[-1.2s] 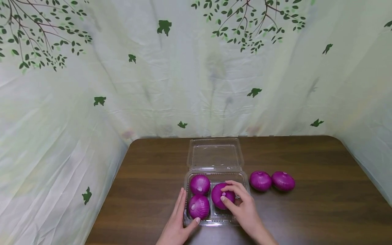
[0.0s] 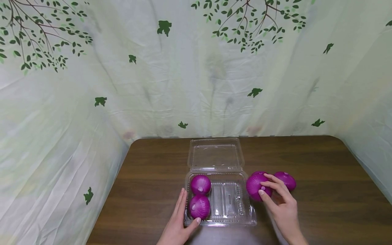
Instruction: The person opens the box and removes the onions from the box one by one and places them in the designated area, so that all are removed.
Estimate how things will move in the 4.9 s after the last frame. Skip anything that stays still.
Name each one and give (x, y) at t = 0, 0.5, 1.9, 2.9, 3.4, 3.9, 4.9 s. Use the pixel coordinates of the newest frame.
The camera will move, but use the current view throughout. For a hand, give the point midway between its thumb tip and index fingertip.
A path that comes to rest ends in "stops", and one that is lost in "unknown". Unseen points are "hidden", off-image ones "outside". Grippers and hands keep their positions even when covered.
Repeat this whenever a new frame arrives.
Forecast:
purple onion: (259, 186) (277, 185) (307, 181) stops
right hand: (254, 188) (274, 183) (306, 175) (303, 176) (306, 178) (299, 177) (241, 192)

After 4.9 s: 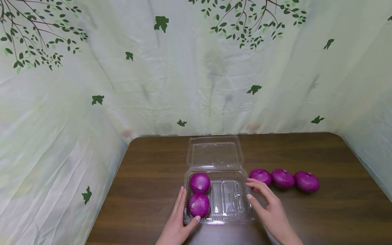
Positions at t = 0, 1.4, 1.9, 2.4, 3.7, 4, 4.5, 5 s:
right hand: (241, 190) (198, 182) (197, 179) (196, 181) (194, 180) stops

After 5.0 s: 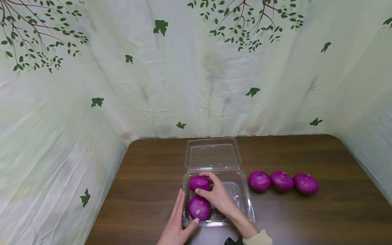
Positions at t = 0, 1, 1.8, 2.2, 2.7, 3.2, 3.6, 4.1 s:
purple onion: (199, 184) (211, 185) (234, 188) (247, 195) (261, 198) (268, 205) stops
right hand: (192, 182) (203, 187) (226, 190) (240, 197) (255, 199) (260, 205) stops

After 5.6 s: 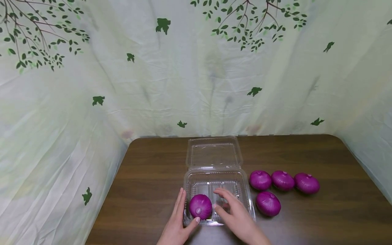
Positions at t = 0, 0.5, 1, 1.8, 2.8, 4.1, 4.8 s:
purple onion: (200, 207) (200, 207) (198, 208) (199, 210) (209, 204) (247, 201) (279, 204)
right hand: (207, 198) (198, 197) (190, 198) (189, 202) (199, 198) (242, 198) (275, 200)

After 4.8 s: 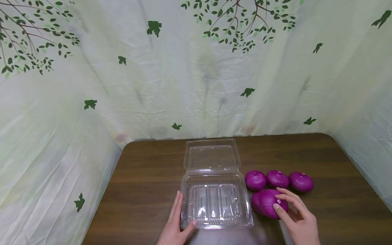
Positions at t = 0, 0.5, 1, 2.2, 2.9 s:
purple onion: (273, 203) (288, 204) (290, 205) (284, 202) (284, 202)
right hand: (269, 200) (284, 200) (282, 196) (283, 196) (276, 189)

